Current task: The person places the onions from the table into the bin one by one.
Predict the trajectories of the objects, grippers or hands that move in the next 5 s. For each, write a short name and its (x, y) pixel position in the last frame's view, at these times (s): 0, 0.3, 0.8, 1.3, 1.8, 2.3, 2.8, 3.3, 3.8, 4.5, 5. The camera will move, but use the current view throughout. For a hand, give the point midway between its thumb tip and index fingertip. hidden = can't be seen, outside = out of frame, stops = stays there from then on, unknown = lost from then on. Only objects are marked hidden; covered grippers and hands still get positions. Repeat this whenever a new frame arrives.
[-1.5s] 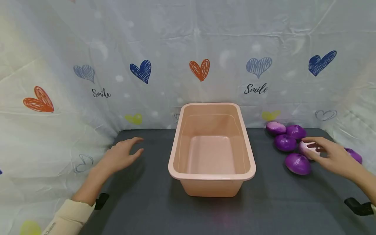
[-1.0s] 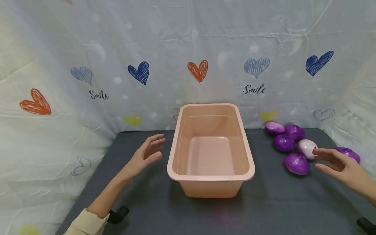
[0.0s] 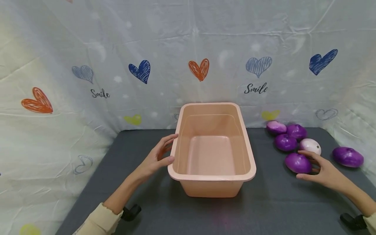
purple onion: (298, 163) (298, 163) (298, 152) (287, 133) (273, 123) (256, 117) (237, 120) (192, 172) stops
right hand: (283, 161) (281, 161) (283, 150) (277, 132) (264, 122) (247, 117) (231, 122) (231, 125) (255, 131) (293, 135) unknown

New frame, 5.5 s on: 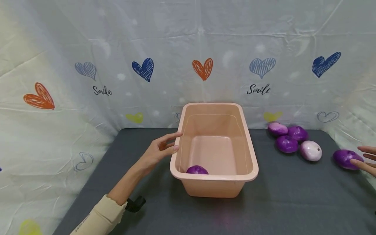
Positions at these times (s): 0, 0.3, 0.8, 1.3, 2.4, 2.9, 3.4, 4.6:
purple onion: (348, 159) (348, 159) (348, 159) (350, 158) (348, 154) (333, 140) (305, 131) (244, 124)
right hand: (336, 147) (338, 148) (332, 149) (330, 149) (327, 147) (314, 134) (288, 128) (229, 121)

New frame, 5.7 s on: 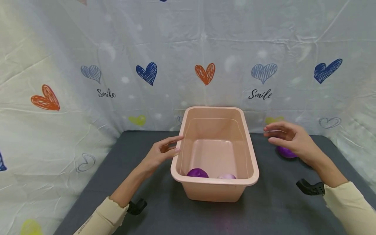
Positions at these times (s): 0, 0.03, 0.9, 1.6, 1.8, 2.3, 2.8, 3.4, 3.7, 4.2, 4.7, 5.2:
pale white and purple onion: (313, 156) (313, 156) (313, 156) (313, 156) (313, 156) (313, 156) (313, 156) (317, 152) (317, 148) (310, 142) (295, 135) (270, 129)
right hand: (254, 134) (255, 134) (302, 144) (313, 154) (311, 153) (299, 152) (297, 152) (302, 148) (305, 144) (298, 140) (284, 132) (261, 126)

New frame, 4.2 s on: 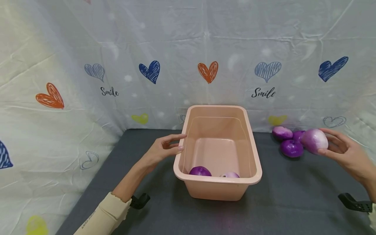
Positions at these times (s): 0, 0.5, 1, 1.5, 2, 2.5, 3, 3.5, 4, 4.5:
pale white and purple onion: (314, 141) (300, 134) (275, 127) (254, 126) (219, 145) stops
right hand: (301, 139) (287, 131) (264, 125) (244, 124) (239, 128) (258, 133) (277, 140) (293, 144) (290, 147) (283, 145)

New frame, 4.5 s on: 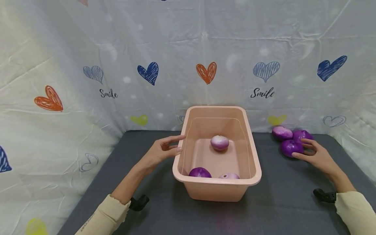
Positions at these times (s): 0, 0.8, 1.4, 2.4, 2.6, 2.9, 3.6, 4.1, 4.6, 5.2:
purple onion: (291, 148) (289, 149) (294, 149) (286, 134) (278, 129) (266, 125) (239, 142) (201, 160) stops
right hand: (282, 145) (277, 145) (282, 146) (276, 132) (269, 126) (256, 122) (239, 130) (252, 133) (271, 135) (294, 140)

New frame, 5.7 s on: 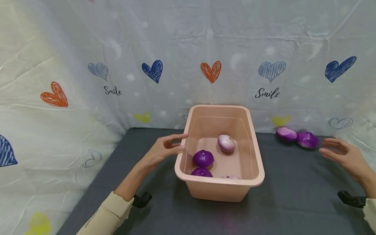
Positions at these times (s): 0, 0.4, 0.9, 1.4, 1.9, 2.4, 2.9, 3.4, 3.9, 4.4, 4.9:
purple onion: (307, 140) (307, 140) (307, 140) (307, 141) (309, 142) (313, 142) (308, 137) (291, 132) (270, 125) (246, 129) (223, 157)
right hand: (303, 143) (305, 141) (297, 138) (290, 138) (292, 139) (298, 139) (294, 136) (281, 131) (260, 126) (237, 128) (242, 130)

